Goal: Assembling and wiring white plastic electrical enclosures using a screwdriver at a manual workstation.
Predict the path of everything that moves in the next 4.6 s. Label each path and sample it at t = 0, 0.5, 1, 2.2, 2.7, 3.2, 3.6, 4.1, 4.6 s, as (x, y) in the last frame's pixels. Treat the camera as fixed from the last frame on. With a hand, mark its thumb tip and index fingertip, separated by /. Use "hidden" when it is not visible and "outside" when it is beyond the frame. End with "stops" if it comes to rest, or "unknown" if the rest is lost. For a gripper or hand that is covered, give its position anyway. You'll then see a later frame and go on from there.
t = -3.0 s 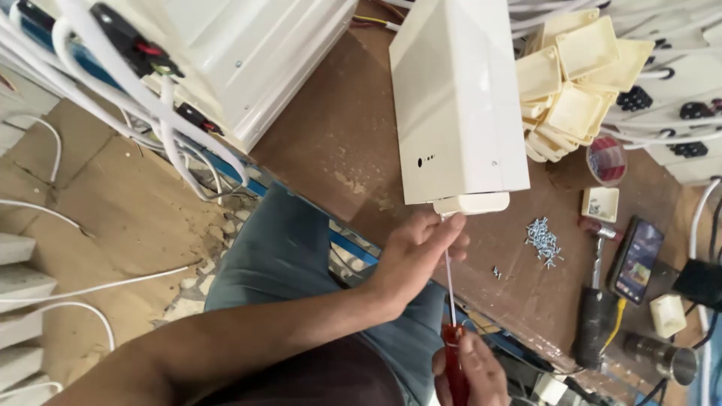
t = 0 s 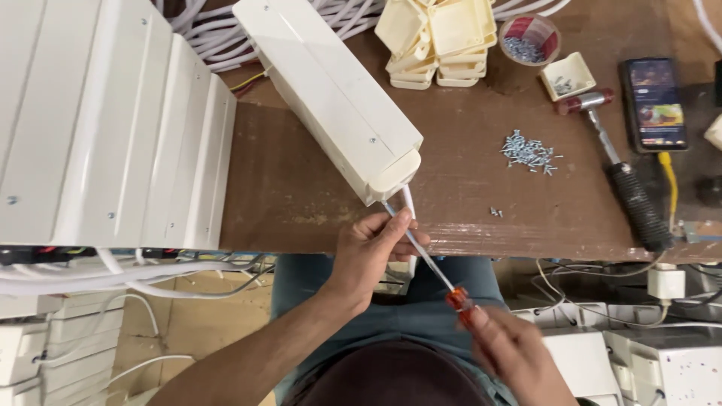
red-handled screwdriver: (443, 280) (447, 272) (435, 279) (487, 251) (487, 248) (487, 255) (484, 257) (480, 257) (476, 265)
left hand: (403, 214)/(416, 228) (398, 208)/(412, 220) (383, 199)/(400, 211) (432, 175)/(454, 184) (423, 174)/(443, 180) (425, 173)/(443, 177) (423, 175)/(442, 178) (424, 176)/(444, 183) (423, 181)/(443, 190)
right hand: (478, 317)/(470, 329) (462, 314)/(469, 302) (469, 300)/(444, 316) (509, 301)/(498, 287) (502, 297)/(532, 264) (501, 312)/(526, 277) (499, 304)/(509, 280) (528, 289)/(483, 312) (516, 299)/(492, 305)

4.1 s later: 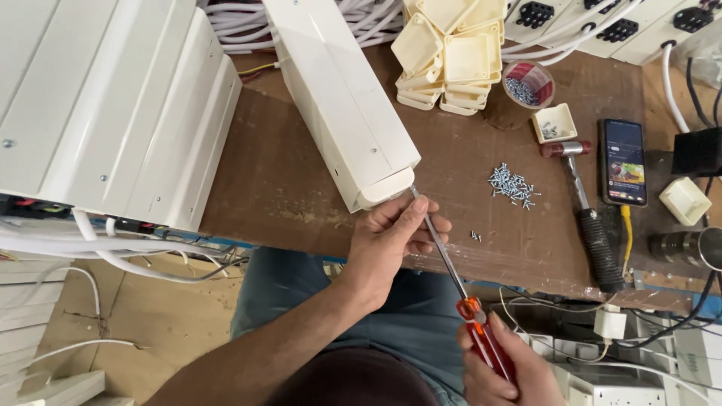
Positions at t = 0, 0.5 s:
right hand: (500, 321)/(457, 339) (488, 330)/(464, 334)

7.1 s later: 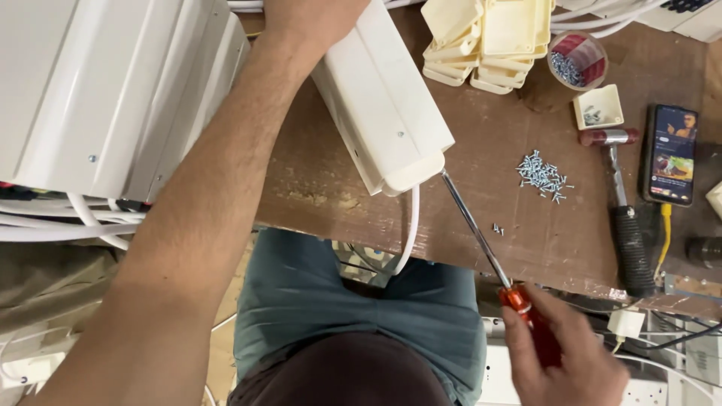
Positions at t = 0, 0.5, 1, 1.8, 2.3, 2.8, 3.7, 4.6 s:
red-handled screwdriver: (499, 271) (502, 268) (497, 267) (433, 291) (428, 289) (435, 292) (427, 297) (428, 289)
right hand: (510, 310)/(531, 283) (505, 308)/(532, 282) (504, 317)/(519, 281) (437, 336)/(455, 308) (431, 329)/(439, 303) (450, 323)/(435, 305) (457, 322)/(425, 318) (438, 327)/(435, 313)

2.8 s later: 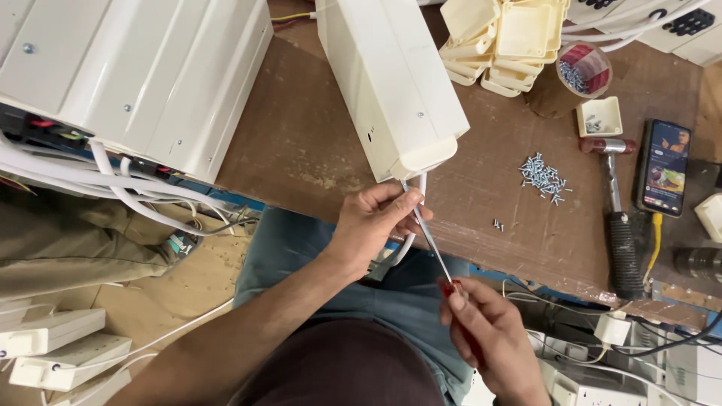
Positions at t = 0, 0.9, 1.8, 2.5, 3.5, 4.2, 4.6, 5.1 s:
red-handled screwdriver: (444, 272) (437, 275) (438, 269) (435, 265) (431, 270) (432, 264) (430, 271) (426, 274)
left hand: (414, 196)/(421, 205) (405, 195)/(419, 201) (403, 197)/(417, 203) (398, 195)/(419, 201) (400, 197)/(414, 206) (393, 188)/(417, 192) (393, 192)/(420, 192) (400, 193)/(411, 196)
right hand: (458, 299)/(444, 285) (464, 299)/(434, 296) (446, 303)/(444, 292) (434, 302)/(456, 276) (455, 292)/(423, 291) (430, 299)/(450, 270) (430, 312)/(445, 286) (455, 296)/(422, 287)

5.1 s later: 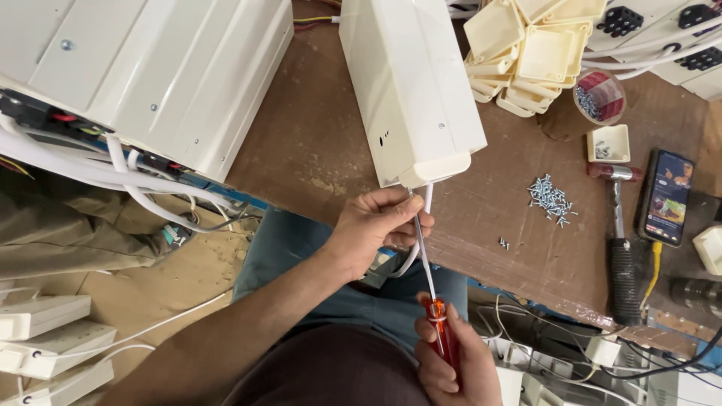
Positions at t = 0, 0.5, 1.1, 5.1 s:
red-handled screwdriver: (430, 284) (430, 290) (439, 281) (431, 265)
right hand: (457, 309)/(423, 298) (435, 341)/(442, 313) (437, 315)/(458, 293) (454, 314)/(443, 295)

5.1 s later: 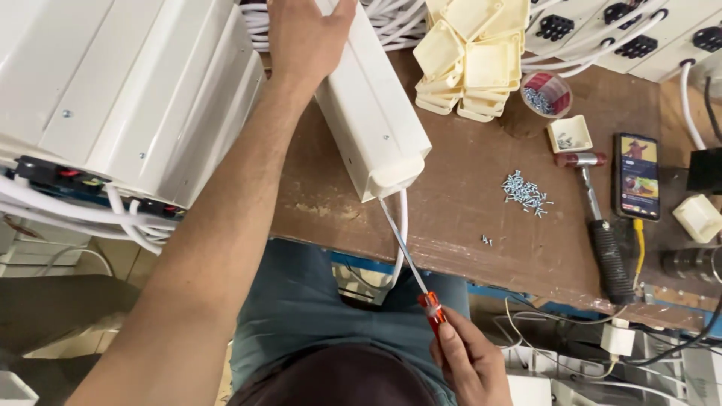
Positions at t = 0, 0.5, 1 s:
red-handled screwdriver: (420, 282) (475, 278) (475, 255)
right hand: (448, 329)/(436, 310) (509, 330)/(503, 312) (490, 288)/(508, 266)

